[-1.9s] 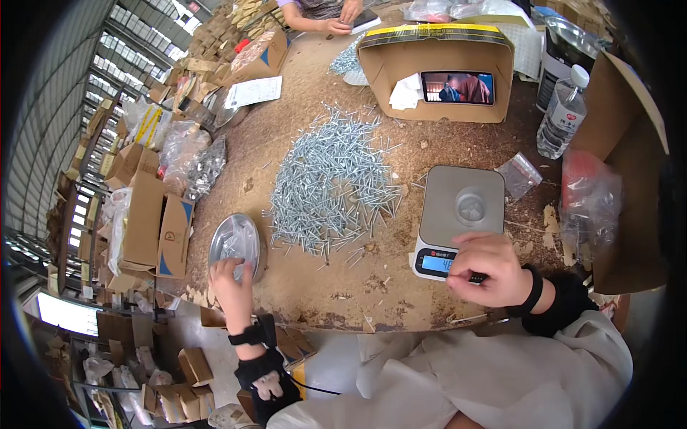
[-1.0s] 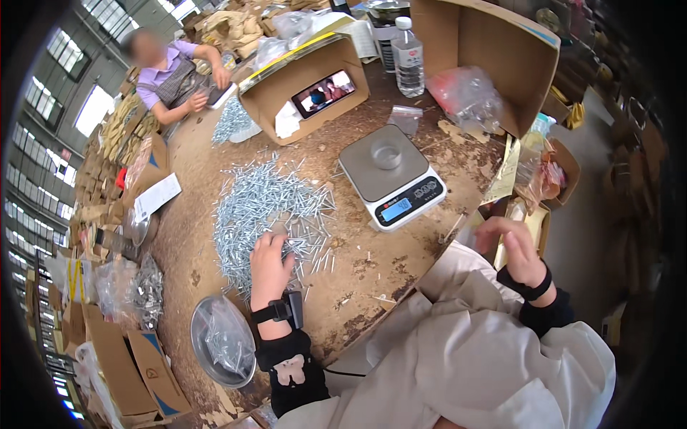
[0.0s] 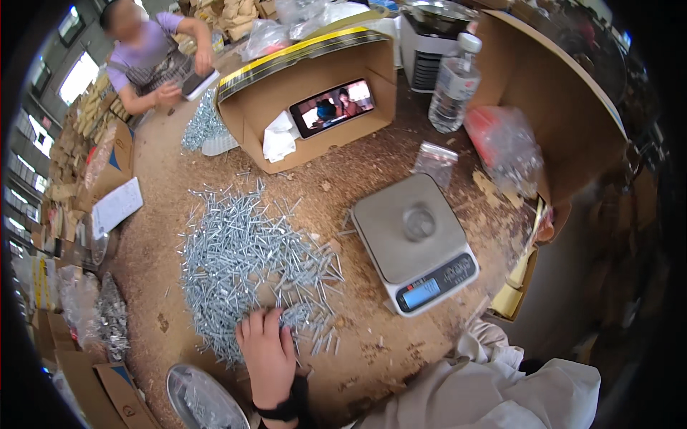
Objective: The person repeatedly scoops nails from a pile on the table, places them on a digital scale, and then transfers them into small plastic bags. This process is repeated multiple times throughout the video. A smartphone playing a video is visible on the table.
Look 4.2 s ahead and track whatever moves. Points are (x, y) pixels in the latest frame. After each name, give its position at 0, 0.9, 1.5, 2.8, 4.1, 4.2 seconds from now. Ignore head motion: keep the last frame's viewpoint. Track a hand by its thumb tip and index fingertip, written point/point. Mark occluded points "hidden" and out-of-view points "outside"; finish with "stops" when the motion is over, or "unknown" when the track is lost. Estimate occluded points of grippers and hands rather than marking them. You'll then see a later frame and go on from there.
small clear plastic cup: (419, 223) (419, 223) (422, 222) (408, 258) (412, 230) (412, 230)
handful of silver nails: hidden hidden (269, 310) (406, 257) (411, 230) (411, 230)
left hand: (287, 331)/(280, 312) (302, 325)/(279, 312) (291, 321)/(280, 313) (394, 298)/(374, 291) (327, 313)/(317, 309) (329, 315)/(320, 309)
right hand: (477, 334)/(476, 336) (501, 293)/(497, 285) (432, 233)/(398, 185) (421, 278)/(394, 242) (435, 155)/(437, 147) (436, 151)/(441, 149)

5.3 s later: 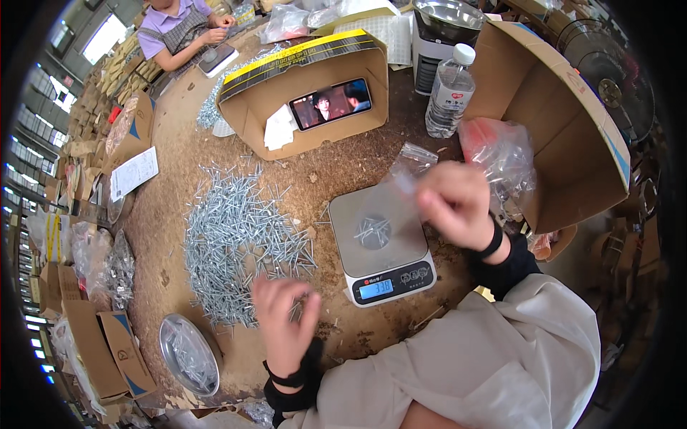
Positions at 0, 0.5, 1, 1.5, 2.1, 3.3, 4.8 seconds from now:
small clear plastic cup: (372, 232) (372, 232) (372, 232) (372, 232) (372, 232) (363, 294) (378, 238)
small clear zip bag: (395, 193) (344, 318) (342, 319) (352, 344) (339, 343) (347, 317) (345, 318)
handful of silver nails: (372, 231) (372, 231) (372, 231) (372, 231) (372, 231) (363, 292) (343, 324)
left hand: (317, 297)/(309, 294) (371, 330)/(357, 317) (362, 324)/(351, 321) (361, 341)/(359, 340) (341, 348)/(330, 314) (369, 319)/(352, 293) (354, 324)/(305, 259)
right hand: (415, 198)/(414, 197) (361, 324)/(384, 313) (356, 327)/(370, 315) (364, 342)/(360, 331) (371, 350)/(366, 345) (383, 310)/(349, 257) (375, 302)/(354, 266)

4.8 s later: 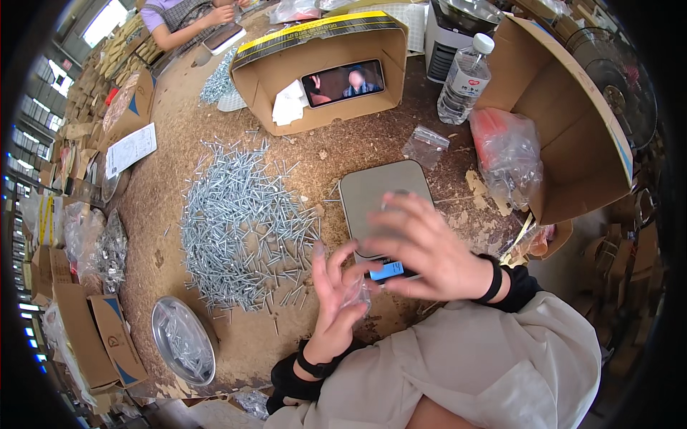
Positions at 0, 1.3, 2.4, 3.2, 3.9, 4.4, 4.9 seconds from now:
small clear plastic cup: (393, 219) (393, 219) (393, 219) (393, 219) (359, 284) (381, 225) (382, 223)
small clear zip bag: (355, 300) (361, 331) (185, 342) stops
handful of silver nails: (355, 306) (362, 334) hidden hidden hidden hidden hidden
handful of silver nails: hidden hidden hidden (246, 265) (351, 277) (383, 223) (382, 221)
left hand: (366, 307)/(315, 236) (352, 338)/(345, 336) (243, 305)/(250, 269) (251, 270)/(249, 255) (342, 296)/(341, 281) (258, 280)/(255, 275) (270, 280)/(267, 274)
right hand: (389, 284)/(372, 243) (385, 334)/(391, 330) (421, 226)/(409, 169) (415, 230)/(402, 177) (353, 303)/(339, 267) (394, 239)/(382, 196) (422, 296)/(421, 285)

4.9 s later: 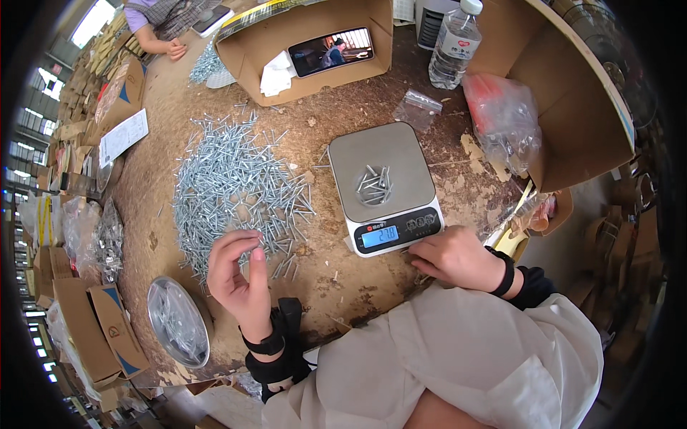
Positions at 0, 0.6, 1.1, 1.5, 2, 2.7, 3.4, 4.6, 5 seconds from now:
small clear zip bag: (416, 110) (416, 110) (416, 110) (416, 110) (414, 108) (365, 209) (342, 288) (342, 308) (332, 297)
left hand: (257, 248)/(254, 242) (347, 207)/(342, 193) (366, 241)/(366, 232) (370, 242)/(368, 232) (263, 242)/(259, 237) (346, 272)/(341, 261) (340, 282)/(337, 286) (344, 285)/(350, 283) (339, 284)/(332, 269)
right hand: (420, 265)/(418, 253) (422, 257)/(427, 252) (428, 264)/(434, 258) (429, 265)/(434, 260) (421, 122)/(424, 110) (390, 205)/(385, 194) (355, 277)/(326, 268) (363, 300)/(353, 288) (368, 306)/(358, 300)

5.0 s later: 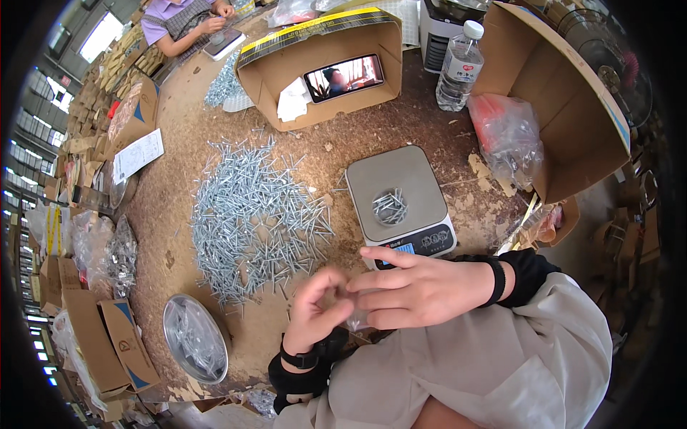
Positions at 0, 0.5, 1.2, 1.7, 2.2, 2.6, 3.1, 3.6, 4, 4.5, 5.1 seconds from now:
small clear plastic cup: (390, 207) (390, 207) (389, 205) (413, 209) (409, 185) (402, 189) (402, 189) (398, 191) (384, 283) (380, 299) (404, 189)
small clear zip bag: (352, 313) (344, 294) (353, 291) (353, 291) (354, 288) (354, 289) (354, 288) (358, 290) (365, 296) (359, 307) (359, 298)
handful of silver nails: (390, 206) (390, 206) (388, 205) (411, 210) (409, 185) (402, 189) (402, 189) (399, 191) (378, 285) (370, 294) (361, 303)
left hand: (359, 300)/(352, 286) (375, 303)/(359, 274) (375, 293)/(365, 273) (374, 293)/(366, 274) (375, 291)/(367, 271) (375, 290)/(367, 270) (374, 289)/(366, 270) (377, 291)/(370, 273) (391, 298)/(381, 271) (397, 313)/(392, 274) (373, 300)/(354, 241)
right hand: (388, 319)/(379, 314) (423, 248)/(393, 173) (401, 224)/(377, 178) (429, 228)/(407, 174) (423, 203)/(401, 162) (426, 202)/(403, 151) (445, 193)/(423, 141) (411, 210)/(383, 163) (399, 296)/(343, 247) (381, 316)/(335, 258) (400, 263)/(380, 221)

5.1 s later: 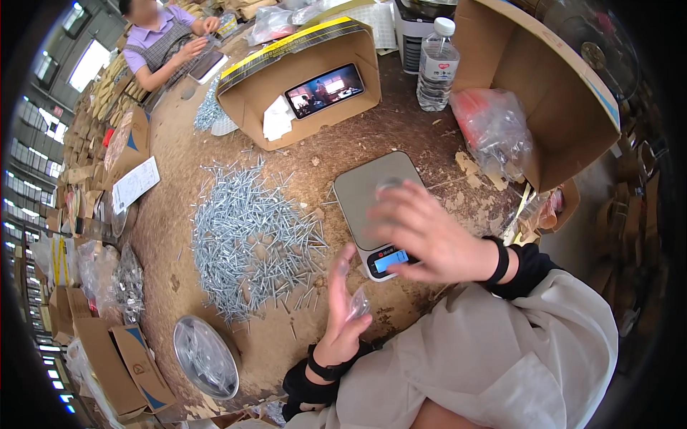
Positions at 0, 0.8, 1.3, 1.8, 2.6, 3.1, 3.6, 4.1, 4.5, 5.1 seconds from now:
small clear zip bag: (356, 307) (391, 321) (387, 316) (372, 307) (192, 345) (199, 339) (197, 344) (194, 349) stops
large plastic bag of red-striped zip bags: (493, 133) (493, 133) (493, 133) (493, 133) (489, 126) (487, 127) (483, 123) (482, 117) (482, 121) (485, 232)
handful of silver nails: (356, 312) hidden hidden (375, 307) hidden hidden (197, 349) stops
left hand: (369, 308)/(346, 252) (391, 321)/(389, 316) (363, 308)/(361, 309) (378, 318)/(371, 295) (190, 344)/(161, 356) (203, 331)/(177, 337) (206, 326)/(198, 325) (222, 322)/(219, 321) (236, 320)/(233, 317) (437, 313)/(408, 261)
right hand: (395, 269)/(369, 231) (402, 322)/(415, 313) (407, 318)/(425, 313) (393, 327)/(395, 319) (510, 155)/(504, 139) (496, 128)/(491, 106) (473, 115)/(478, 90) (469, 103)/(469, 87) (479, 110)/(475, 94) (492, 253)/(470, 222)

